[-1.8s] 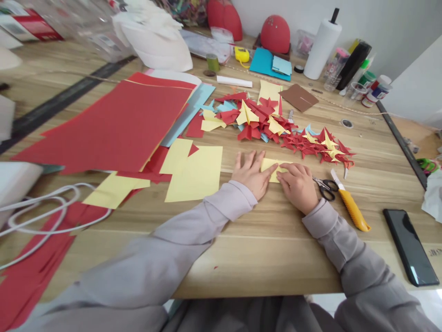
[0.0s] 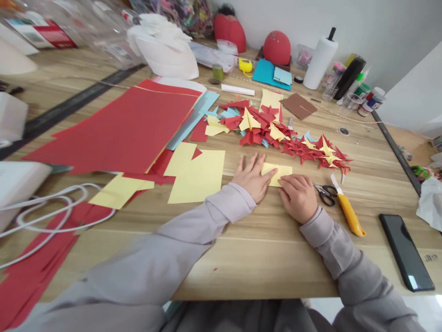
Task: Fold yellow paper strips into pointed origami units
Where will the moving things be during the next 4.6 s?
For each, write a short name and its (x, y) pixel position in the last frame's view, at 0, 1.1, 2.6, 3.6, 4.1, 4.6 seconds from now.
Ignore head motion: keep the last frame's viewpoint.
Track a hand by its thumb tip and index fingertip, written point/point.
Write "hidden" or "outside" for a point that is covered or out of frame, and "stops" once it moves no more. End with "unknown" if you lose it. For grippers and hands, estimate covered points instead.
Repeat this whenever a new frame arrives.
left hand: (270, 180)/(278, 169) (277, 186)/(276, 187) (275, 186)/(277, 186) (273, 184)/(277, 184) (279, 189)/(279, 191) (277, 188)/(277, 191)
right hand: (281, 189)/(277, 185) (283, 186)/(278, 187) (284, 187)/(279, 190) (285, 185)/(281, 186) (284, 190)/(279, 194) (280, 191)/(278, 193)

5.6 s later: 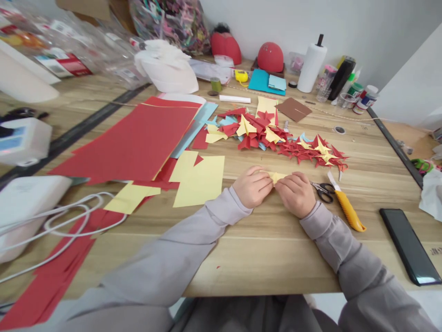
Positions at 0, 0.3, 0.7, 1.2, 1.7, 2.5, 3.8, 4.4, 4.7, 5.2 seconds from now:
small creased yellow paper: (276, 177) (277, 177) (275, 179) (278, 177) (276, 177) (276, 182) (278, 181) (276, 178) (274, 171) (283, 170)
left hand: (271, 186)/(274, 187) (273, 188)/(275, 189) (272, 187)/(273, 187) (260, 179)/(265, 178) (267, 183)/(273, 182) (271, 189)/(278, 189) (271, 188)/(277, 189) (264, 181)/(270, 182) (265, 181)/(271, 182) (271, 185)/(270, 174)
right hand: (280, 187)/(275, 189) (280, 188)/(275, 190) (281, 187)/(276, 189) (285, 186)/(280, 186) (281, 184)/(280, 186) (283, 185)/(276, 185) (279, 189)/(273, 188) (288, 185)/(282, 181) (290, 179)/(293, 170) (283, 180)/(293, 165)

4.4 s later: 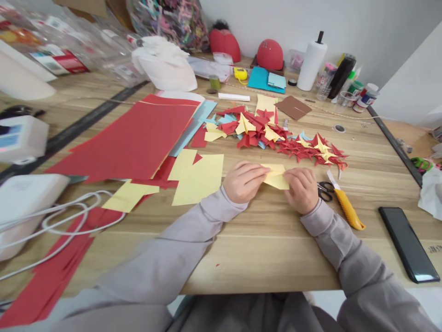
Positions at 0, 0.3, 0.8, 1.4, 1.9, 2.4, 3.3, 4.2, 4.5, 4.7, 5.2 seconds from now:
small creased yellow paper: (276, 176) (274, 169) (283, 169) (283, 176) (281, 178) (281, 182) (277, 181) (280, 188) (278, 192) (278, 193) (275, 188)
left hand: (264, 179)/(269, 181) (264, 179)/(271, 180) (270, 183)/(269, 172) (279, 186)/(273, 187) (280, 186)/(275, 183) (279, 191)/(273, 182) (271, 187)/(267, 179) (278, 194)/(275, 189) (277, 185)/(271, 189) (278, 187)/(271, 191) (277, 182)/(267, 186)
right hand: (287, 183)/(282, 180) (289, 177)/(292, 168) (283, 179)/(293, 164) (276, 186)/(280, 171) (275, 187)/(282, 168) (276, 189)/(281, 170) (282, 188)/(279, 171) (282, 182)/(283, 176) (275, 189)/(280, 181) (275, 189)/(280, 180) (282, 189)/(278, 177)

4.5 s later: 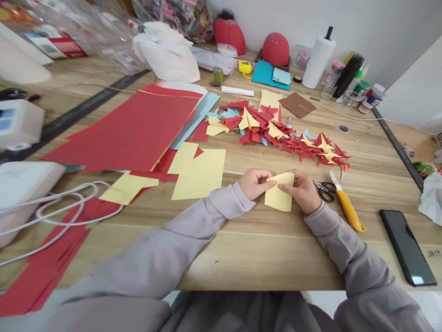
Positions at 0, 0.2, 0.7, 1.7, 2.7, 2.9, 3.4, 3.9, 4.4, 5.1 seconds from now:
left hand: (280, 183)/(273, 187) (281, 186)/(273, 189) (280, 180)/(269, 184) (275, 188)/(270, 193) (273, 184)/(267, 190) (272, 184)/(267, 189) (264, 183)/(268, 189) (280, 182)/(268, 189) (281, 181)/(269, 190) (277, 176)/(267, 183)
right hand: (278, 188)/(283, 179) (277, 188)/(282, 179) (285, 187)/(281, 175) (282, 183)/(285, 184) (286, 180)/(291, 181) (286, 180)/(292, 181) (286, 180)/(292, 181) (285, 182)/(286, 183) (279, 191)/(275, 189) (284, 192)/(280, 191)

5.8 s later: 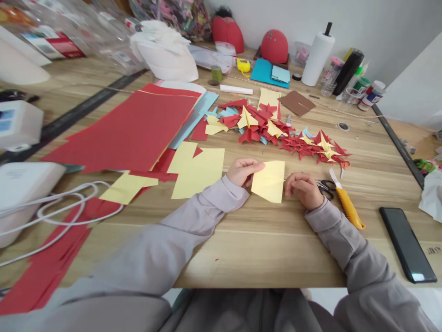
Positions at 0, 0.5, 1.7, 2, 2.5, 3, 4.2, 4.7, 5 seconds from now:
small creased yellow paper: (269, 181) (277, 183) (274, 182) (275, 183) (279, 181) (280, 178) (279, 169) (277, 174) (277, 173)
left hand: (267, 166)/(256, 175) (279, 182)/(274, 184) (276, 192)/(280, 184) (275, 191)/(278, 185) (275, 191)/(273, 187) (269, 189)/(270, 191) (273, 174)/(270, 177) (272, 172)/(266, 177) (271, 171)/(267, 175)
right hand: (289, 183)/(287, 190) (280, 185)/(278, 189) (275, 195)/(278, 197) (277, 193)/(280, 195) (285, 189)/(284, 189) (288, 184)/(291, 189) (295, 170)/(297, 187) (291, 173)/(293, 178) (287, 176)/(292, 176)

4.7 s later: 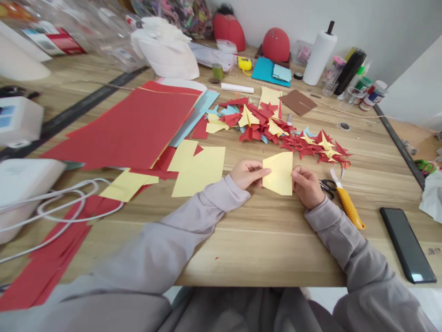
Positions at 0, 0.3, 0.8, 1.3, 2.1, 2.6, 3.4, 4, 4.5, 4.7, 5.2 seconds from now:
left hand: (273, 171)/(267, 176) (272, 170)/(268, 174) (273, 172)/(268, 178) (278, 180)/(266, 183) (272, 181)/(274, 173) (272, 170)/(268, 170) (275, 174)/(270, 172) (275, 172)/(267, 175) (280, 185)/(276, 178) (279, 186)/(274, 180) (282, 183)/(278, 182)
right hand: (292, 172)/(294, 177) (288, 175)/(293, 175) (285, 180)/(284, 173) (283, 182)/(282, 177) (289, 175)/(288, 169) (294, 171)/(285, 176) (279, 181)/(279, 180) (278, 183)/(277, 180) (279, 183)/(278, 181) (276, 190)/(276, 185) (278, 186)/(276, 182)

